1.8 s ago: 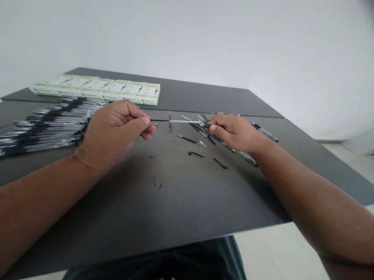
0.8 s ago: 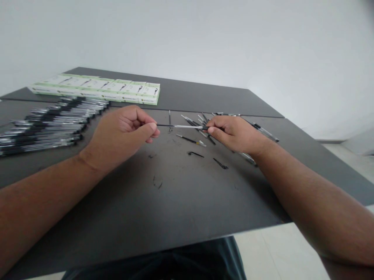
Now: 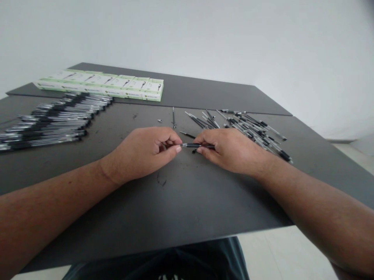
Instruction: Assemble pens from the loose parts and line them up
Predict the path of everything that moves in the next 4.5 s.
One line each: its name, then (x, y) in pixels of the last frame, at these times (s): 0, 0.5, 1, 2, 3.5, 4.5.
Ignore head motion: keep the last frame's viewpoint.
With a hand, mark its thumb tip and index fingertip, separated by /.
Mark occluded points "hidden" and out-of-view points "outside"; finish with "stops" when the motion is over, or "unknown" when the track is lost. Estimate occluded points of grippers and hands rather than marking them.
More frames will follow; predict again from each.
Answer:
left hand: (177, 148)/(178, 146) (175, 149)/(176, 151) (174, 150)/(175, 152) stops

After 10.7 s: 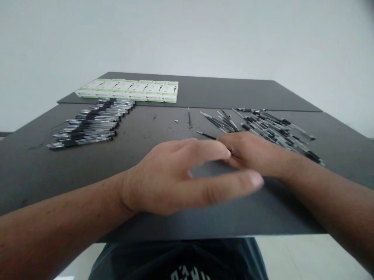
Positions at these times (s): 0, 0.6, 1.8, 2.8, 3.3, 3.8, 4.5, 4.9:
left hand: (209, 185)/(227, 175) (197, 149)/(197, 153) (197, 152)/(196, 156) (196, 151)/(196, 153) (194, 150)/(195, 151) (193, 151)/(193, 153) stops
right hand: (218, 156)/(215, 158) (215, 152)/(214, 154) (215, 154)/(214, 154) (217, 153)/(213, 149) (219, 153)/(218, 151) (217, 152)/(218, 153) stops

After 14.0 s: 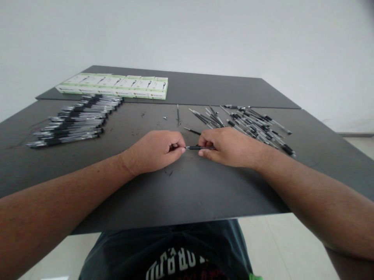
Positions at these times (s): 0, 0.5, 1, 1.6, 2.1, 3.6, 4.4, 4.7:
clear pen with black grip: (199, 147) (198, 147) (198, 148) (195, 148) (196, 148) (236, 112) (210, 130) (210, 129)
left hand: (182, 150)/(180, 152) (182, 150)/(180, 152) (182, 150)/(180, 152) (182, 150)/(180, 152) (182, 150)/(179, 152) (182, 150)/(183, 141) (182, 150)/(184, 145) (182, 151)/(184, 145)
right hand: (201, 152)/(201, 149) (201, 150)/(203, 154) (200, 152)/(199, 149) (199, 150)/(200, 152) (199, 152)/(202, 152) (232, 121)/(234, 123) (209, 134)/(209, 135) (210, 135)/(210, 135)

